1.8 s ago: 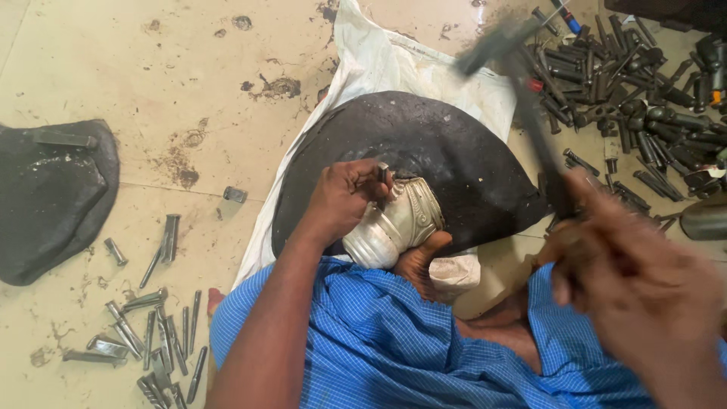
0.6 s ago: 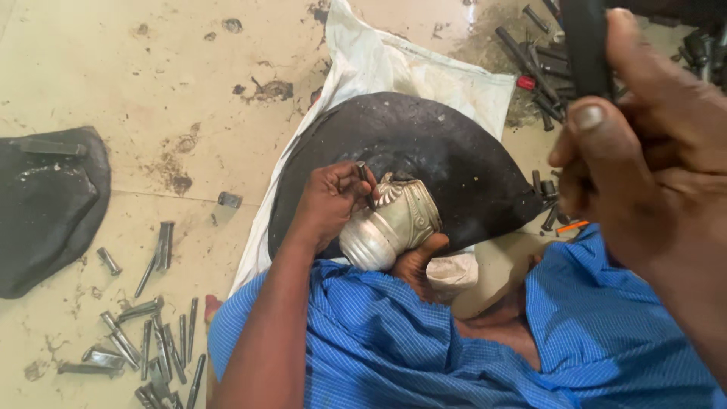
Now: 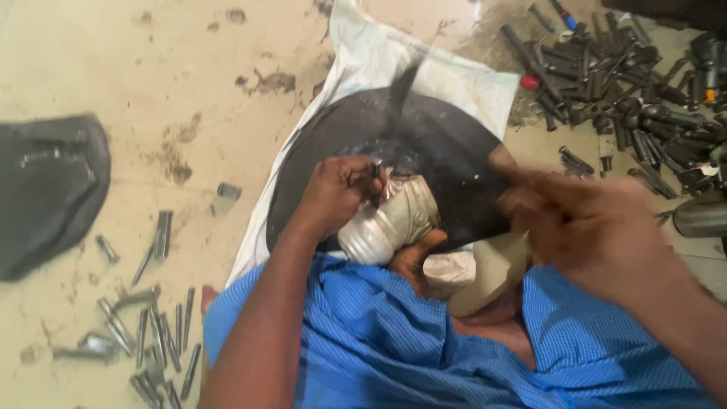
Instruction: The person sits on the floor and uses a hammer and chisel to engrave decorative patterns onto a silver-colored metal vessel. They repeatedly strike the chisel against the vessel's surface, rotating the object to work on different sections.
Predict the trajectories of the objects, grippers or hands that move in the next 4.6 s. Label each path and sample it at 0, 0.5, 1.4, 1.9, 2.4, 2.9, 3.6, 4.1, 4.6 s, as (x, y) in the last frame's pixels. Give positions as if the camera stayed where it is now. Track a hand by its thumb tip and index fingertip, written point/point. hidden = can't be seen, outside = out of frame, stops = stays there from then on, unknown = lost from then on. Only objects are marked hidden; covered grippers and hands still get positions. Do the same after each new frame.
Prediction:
hammer with dark handle: (466, 153) (469, 191) (500, 214) (499, 240) (511, 249) (551, 261) (436, 161) (388, 124) (481, 150)
engraved silver vessel: (390, 219) (390, 219) (390, 219) (390, 219) (390, 219) (390, 219) (388, 215) (377, 208) (382, 211)
small steel chisel: (376, 173) (393, 176) (404, 184) (414, 196) (412, 209) (412, 219) (324, 198) (306, 197) (347, 162)
left hand: (373, 183)/(379, 188) (375, 192)/(391, 190) (395, 201)/(408, 190) (395, 213)/(413, 194) (400, 218)/(416, 200) (409, 229)/(421, 213) (327, 194)/(335, 198) (310, 197)/(311, 195) (356, 162)/(356, 155)
right hand: (507, 207)/(498, 164) (513, 254)/(508, 208) (537, 283)/(538, 241) (530, 301)/(535, 268) (528, 321)/(532, 303) (543, 321)/(557, 290) (424, 205)/(432, 196) (398, 168)/(414, 164) (496, 196)/(501, 159)

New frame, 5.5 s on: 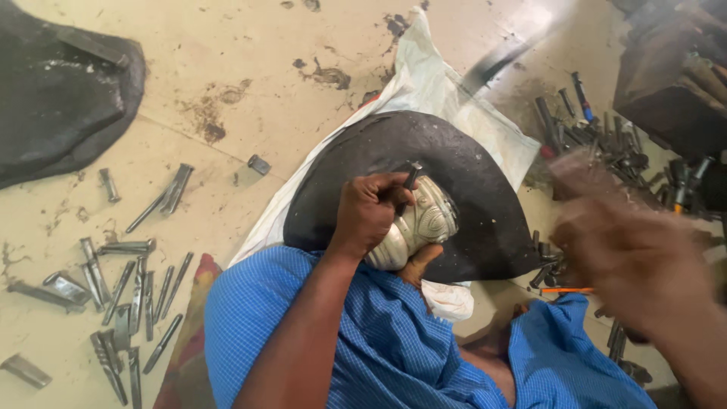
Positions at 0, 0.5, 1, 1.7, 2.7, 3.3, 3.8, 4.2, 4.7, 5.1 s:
hammer with dark handle: (540, 131) (591, 129) (508, 212) (616, 197) (532, 258) (571, 271) (493, 287) (629, 298) (553, 321) (573, 303)
small steel chisel: (410, 182) (412, 189) (414, 194) (417, 203) (426, 215) (425, 225) (430, 229) (434, 235) (437, 243) (362, 169)
left hand: (406, 194)/(416, 183) (400, 200)/(413, 184) (409, 203)/(416, 187) (416, 210)/(419, 193) (418, 220)/(425, 209) (413, 226)/(427, 213) (418, 236)/(431, 222) (416, 243)/(433, 229) (416, 253)/(438, 236) (373, 182)/(370, 157)
right hand: (566, 222)/(552, 202) (611, 214)/(610, 167) (542, 278)/(531, 234) (614, 280)/(632, 237) (539, 326)/(546, 285) (556, 341)/(568, 308) (510, 358)/(518, 328) (584, 361)/(612, 330) (539, 371)/(562, 344) (535, 361)/(578, 324)

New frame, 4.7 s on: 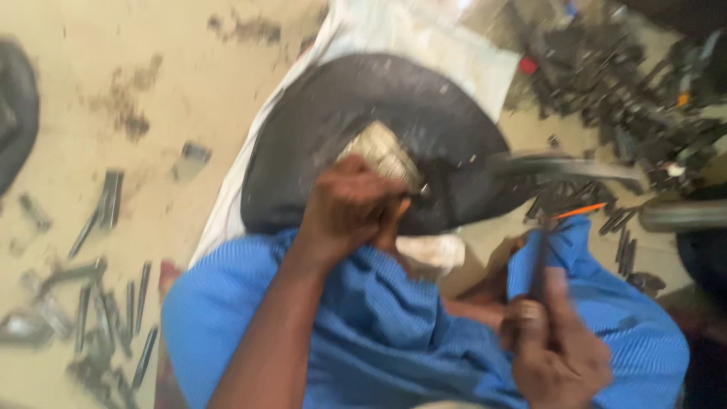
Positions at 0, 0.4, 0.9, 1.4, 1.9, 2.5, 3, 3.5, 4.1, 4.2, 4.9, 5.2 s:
hammer with dark handle: (543, 250) (561, 228) (481, 144) (448, 123) outside (488, 20) (445, 106) (515, 55) (482, 158) (491, 161) (485, 205) (496, 210)
small steel chisel: (403, 193) (299, 128) (328, 137) (357, 131) (334, 129) (354, 136) (357, 136) (366, 139) (377, 144) (382, 146) (391, 161) (396, 171)
left hand: (385, 208)/(402, 186) (316, 140)/(303, 112) (333, 137)/(335, 128) (359, 144)/(367, 133) (343, 131)/(347, 128) (357, 145)/(363, 138) (358, 145)/(365, 136) (367, 148)/(369, 133) (378, 158)/(377, 140) (379, 161)/(379, 144) (385, 175)/(391, 154) (388, 186)/(397, 163)
right hand: (534, 304)/(555, 272) (527, 296)/(568, 249) (511, 224)/(517, 159) (504, 169)/(501, 124) (500, 42)/outside (538, 96)/(518, 65) (519, 167)/(506, 132) (562, 148)/(546, 156) (527, 228)/(511, 199) (526, 232)/(514, 179) (534, 266)/(537, 220) (542, 267)/(550, 226)

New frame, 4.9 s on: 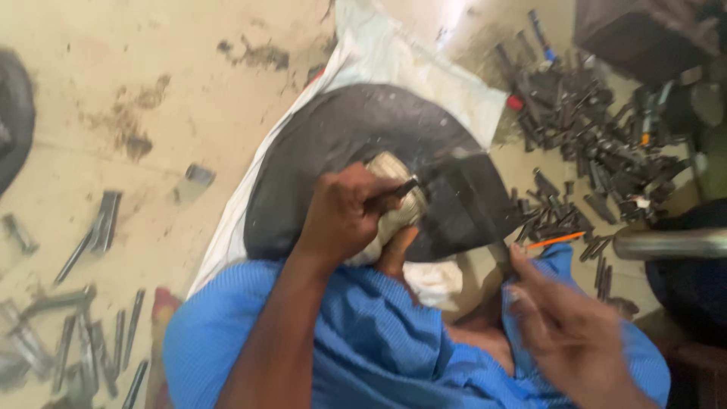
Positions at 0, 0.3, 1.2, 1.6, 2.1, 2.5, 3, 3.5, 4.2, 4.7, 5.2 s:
hammer with dark handle: (491, 233) (501, 238) (510, 270) (509, 227) (510, 182) (529, 141) (532, 151) (626, 115) (541, 176) (553, 155) (500, 222)
small steel chisel: (402, 189) (407, 198) (406, 208) (348, 153) (360, 149) (384, 156) (393, 159) (402, 165) (396, 163) (399, 169) (415, 187)
left hand: (395, 202)/(403, 182) (397, 212)/(408, 191) (392, 216)/(402, 197) (355, 156)/(357, 148) (374, 156)/(369, 145) (387, 171)/(392, 154) (394, 175)/(395, 157) (404, 176)/(399, 161) (395, 181)/(398, 161) (395, 185)/(400, 164) (409, 194)/(422, 180)
right hand: (539, 292)/(541, 248) (548, 294)/(554, 255) (514, 331)/(527, 294) (519, 291)/(527, 249) (533, 246)/(535, 205) (568, 200)/(564, 161) (578, 177)/(572, 171) (611, 210)/(607, 175) (621, 217)/(574, 207) (586, 232)/(582, 190) (528, 289)/(530, 248)

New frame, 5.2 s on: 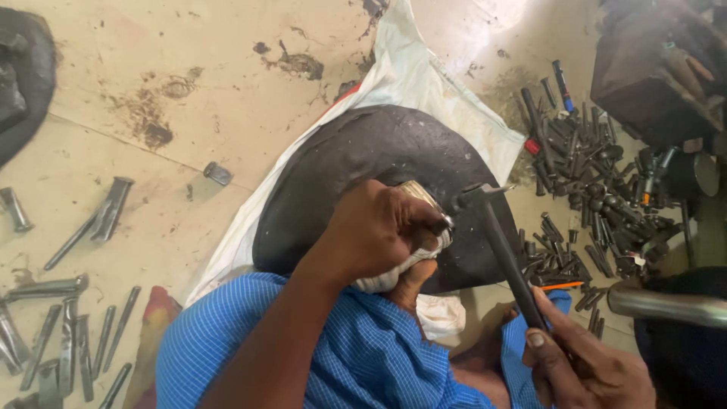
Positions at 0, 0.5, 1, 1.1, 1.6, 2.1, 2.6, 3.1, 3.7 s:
hammer with dark handle: (511, 267) (477, 310) (462, 311) (460, 310) (459, 326) (492, 305) (484, 307) (484, 305) (488, 311)
engraved silver vessel: (403, 241) (398, 233) (411, 252) (411, 255) (412, 258) (412, 258) (409, 251) (403, 243) (403, 243)
small steel chisel: (441, 224) (324, 209) (345, 235) (345, 237) (316, 202) (346, 198) (326, 235) (268, 247) (288, 259)
left hand: (433, 230)/(448, 219) (335, 204)/(338, 208) (357, 233)/(353, 231) (353, 237)/(350, 232) (333, 212)/(329, 198) (364, 197)/(359, 194) (340, 228)/(343, 225) (286, 240)/(285, 228) (301, 255)/(305, 244)
right hand: (533, 340)/(538, 298) (486, 340)/(479, 323) (465, 345)/(462, 324) (465, 349)/(465, 315) (466, 354)/(455, 333) (496, 339)/(489, 314) (485, 334)/(473, 314) (488, 331)/(473, 310) (502, 336)/(490, 305)

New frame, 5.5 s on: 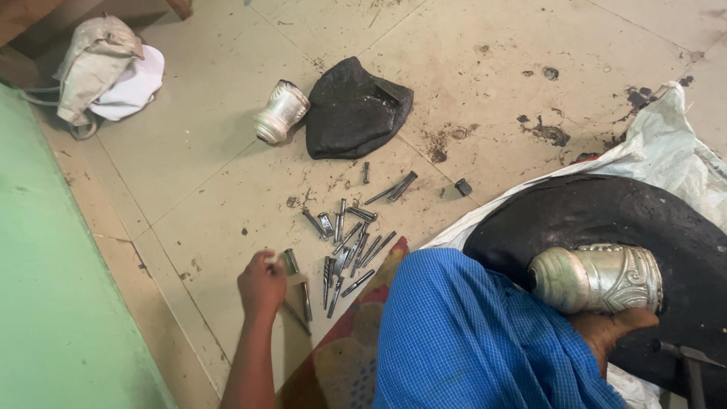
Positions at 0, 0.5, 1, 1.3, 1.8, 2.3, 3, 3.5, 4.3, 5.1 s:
hammer with dark handle: hidden hidden outside outside (614, 237) (589, 213) (669, 270) outside outside outside
engraved silver vessel: (596, 281) (596, 281) (596, 281) (596, 281) (571, 286) (591, 297) (603, 295) stops
small steel chisel: (271, 260) hidden hidden hidden hidden (561, 301) (524, 257) (614, 277) (606, 272) (594, 267)
left hand: (285, 250)/(275, 242) (321, 198)/(316, 181) (347, 266)/(348, 249) (354, 275)/(344, 258) (463, 265)/(468, 244) (570, 308)/(565, 293) (535, 270)/(539, 258) (626, 291)/(619, 269) (614, 288)/(605, 267) (603, 287)/(598, 269)

